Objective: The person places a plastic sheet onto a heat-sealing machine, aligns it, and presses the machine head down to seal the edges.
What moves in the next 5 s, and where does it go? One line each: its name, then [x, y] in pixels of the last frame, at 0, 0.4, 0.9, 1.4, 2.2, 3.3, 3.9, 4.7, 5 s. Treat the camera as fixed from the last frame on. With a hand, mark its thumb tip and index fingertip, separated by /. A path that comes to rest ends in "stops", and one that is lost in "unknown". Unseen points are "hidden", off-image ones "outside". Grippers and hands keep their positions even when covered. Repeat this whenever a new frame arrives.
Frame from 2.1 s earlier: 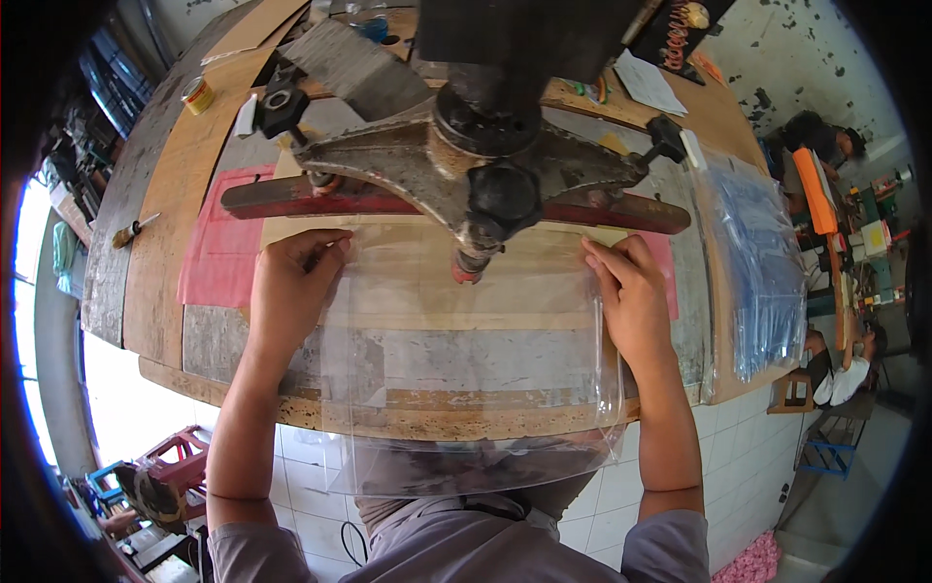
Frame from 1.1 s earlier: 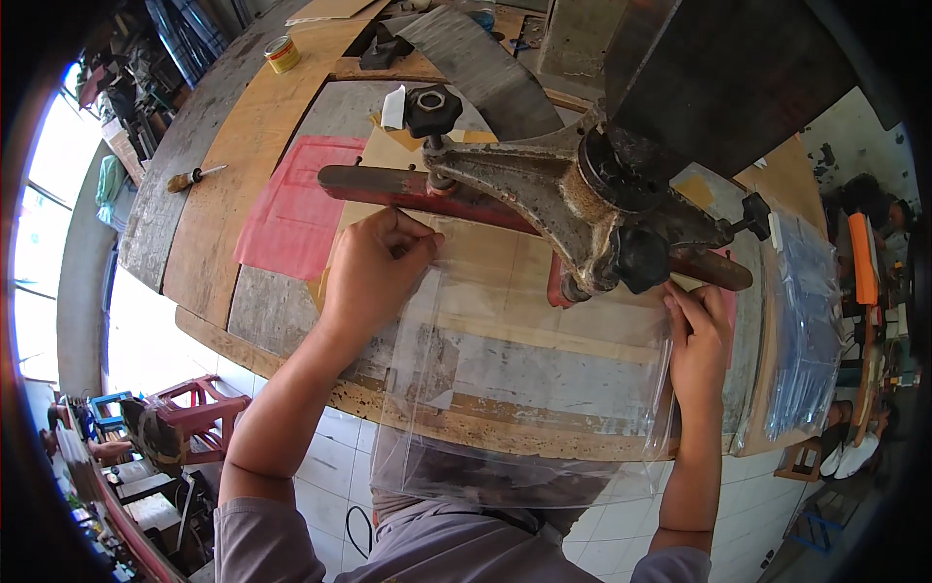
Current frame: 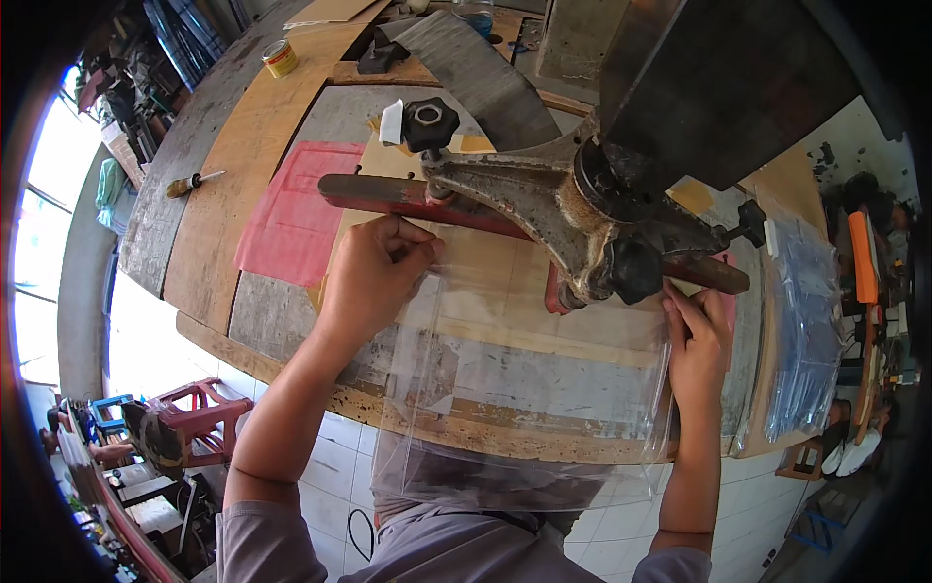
clear plastic sheet: [530, 379] [528, 379] [540, 358] [541, 383] stops
left hand: [437, 246]/[424, 252] [436, 245]/[424, 250] [428, 224]/[414, 227] [355, 395]/[359, 397] [408, 342]/[396, 331] stops
right hand: [671, 305]/[672, 280] [668, 305]/[669, 282] [671, 302]/[670, 285] [696, 377]/[699, 363] [693, 375]/[696, 365] [703, 387]/[705, 381] stops

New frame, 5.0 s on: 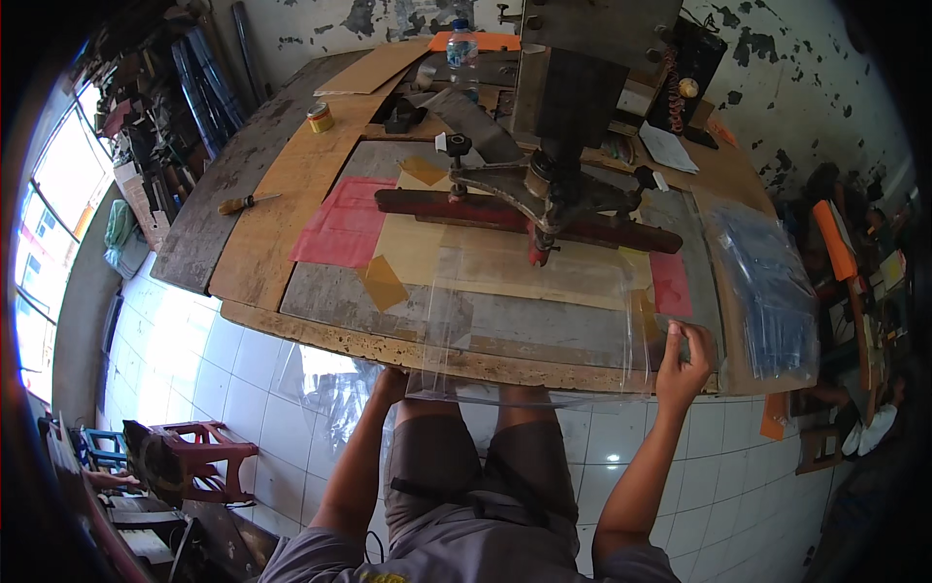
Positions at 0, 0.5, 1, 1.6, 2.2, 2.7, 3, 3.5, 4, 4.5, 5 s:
clear plastic sheet: [533, 321] [533, 321] [533, 321] [533, 321] [533, 321] [530, 312] [534, 316] [543, 394] [537, 379] [524, 368] [528, 363]
left hand: [412, 375]/[407, 363] [416, 368]/[416, 358] [407, 363]/[407, 353] [412, 367]/[413, 358] [417, 363]/[400, 352] [422, 362]/[399, 360] [424, 364]/[410, 372] [362, 424]/[375, 415] [453, 307]/[444, 282] [448, 317]/[432, 282] [455, 334]/[422, 268]
right hand: [675, 326]/[676, 326] [680, 330]/[679, 330] [675, 328]/[675, 328] [674, 328]/[675, 329] [646, 319]/[647, 311] [608, 307]/[622, 314] [623, 302]/[634, 316] [637, 401]/[649, 412] [648, 363]/[660, 361] [637, 366]/[657, 323] [644, 360]/[665, 328]

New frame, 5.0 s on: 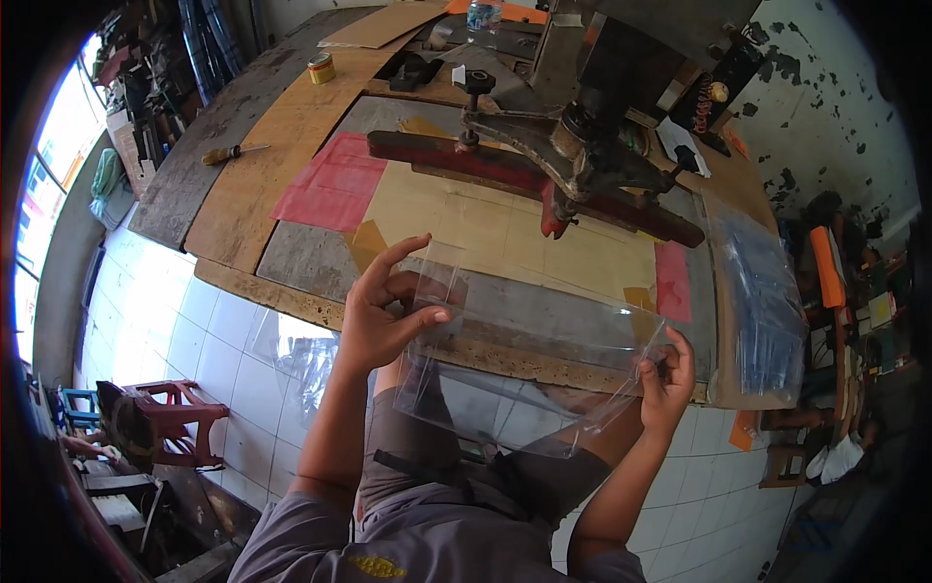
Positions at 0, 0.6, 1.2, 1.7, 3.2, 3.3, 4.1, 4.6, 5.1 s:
clear plastic sheet: [527, 354] [567, 411] [521, 354] [529, 320] stops
left hand: [449, 314]/[419, 238] [475, 394]/[415, 303] [436, 253]/[433, 235] [444, 222]/[448, 211] [444, 224]/[450, 210] [448, 226]/[454, 213] stops
right hand: [642, 361]/[665, 330] [726, 404]/[751, 374] [629, 295]/[627, 284] [632, 273]/[626, 257] stops

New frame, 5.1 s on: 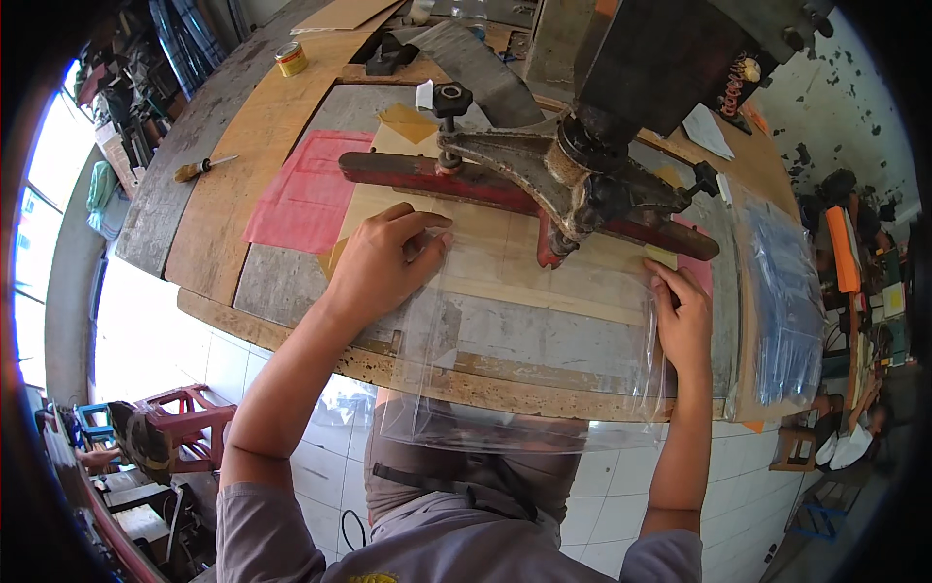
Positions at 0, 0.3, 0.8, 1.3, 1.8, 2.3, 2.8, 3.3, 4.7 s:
left hand: [441, 242]/[443, 224] [442, 241]/[443, 223] [447, 241]/[445, 224] [415, 314]/[420, 277] [544, 521]/[517, 460] [535, 518]/[533, 498] [538, 509]/[540, 506] [527, 529]/[536, 532] [329, 334]/[303, 346]
right hand: [657, 281]/[651, 261] [659, 281]/[651, 261] [659, 281]/[653, 261] [676, 355]/[686, 335] [533, 467]/[572, 446] [563, 448]/[602, 427] [565, 439]/[599, 426] [557, 461]/[575, 460] [712, 371]/[721, 365]

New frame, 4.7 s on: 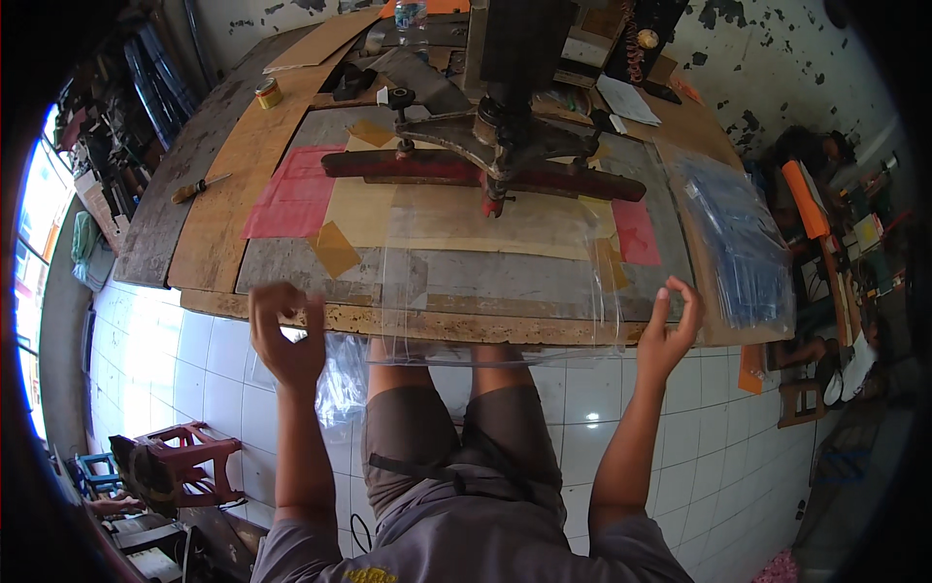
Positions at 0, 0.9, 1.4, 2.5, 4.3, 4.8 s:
clear plastic sheet: [498, 280] [498, 280] [496, 273] [489, 336] [493, 342] [507, 464]
left hand: [315, 293]/[295, 301] [313, 256]/[308, 247] [330, 262]/[323, 251] [394, 269]/[371, 233] [383, 284]/[362, 238] [428, 531]/[440, 442]
right hand: [664, 291]/[672, 284] [649, 284]/[653, 279] [598, 228]/[602, 230] [620, 292]/[615, 294] [611, 292]/[620, 266] [599, 488]/[600, 478]

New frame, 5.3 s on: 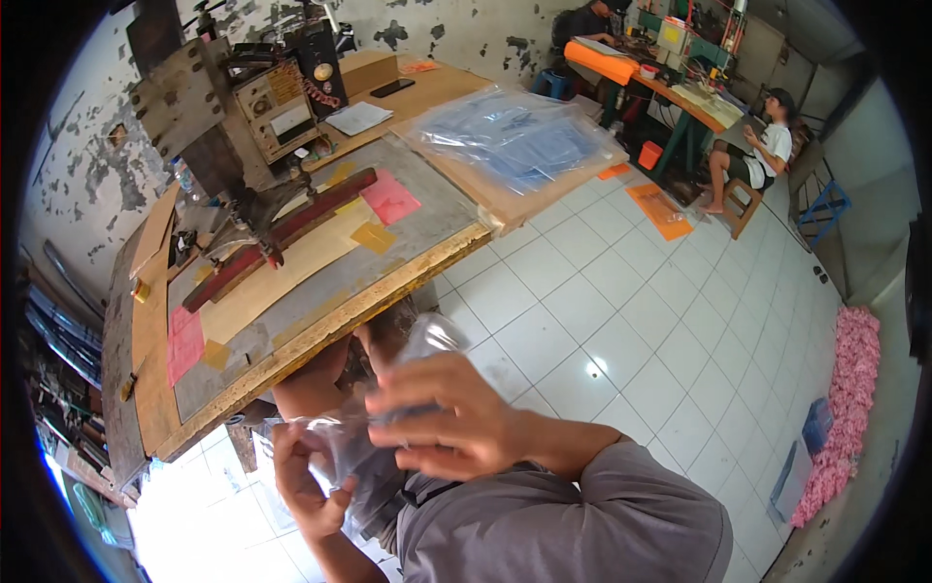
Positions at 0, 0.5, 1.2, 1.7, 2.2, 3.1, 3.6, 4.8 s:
clear plastic sheet: [376, 415] [340, 379] [299, 304] [333, 326] [397, 351] [430, 316] [425, 324] [418, 329]
left hand: [354, 481]/[289, 421] [280, 482]/[265, 465] [218, 407]/[212, 394] [273, 401]/[276, 402] [353, 370]/[358, 362] [412, 397]/[413, 374] [288, 427]/[292, 413] [362, 388]/[349, 387]
right hand: [400, 451]/[374, 427] [396, 447]/[395, 436] [431, 372]/[419, 350] [451, 338]/[459, 303] [410, 381]/[388, 366] [462, 293]/[444, 245] [465, 290]/[444, 245] [447, 291]/[431, 250]

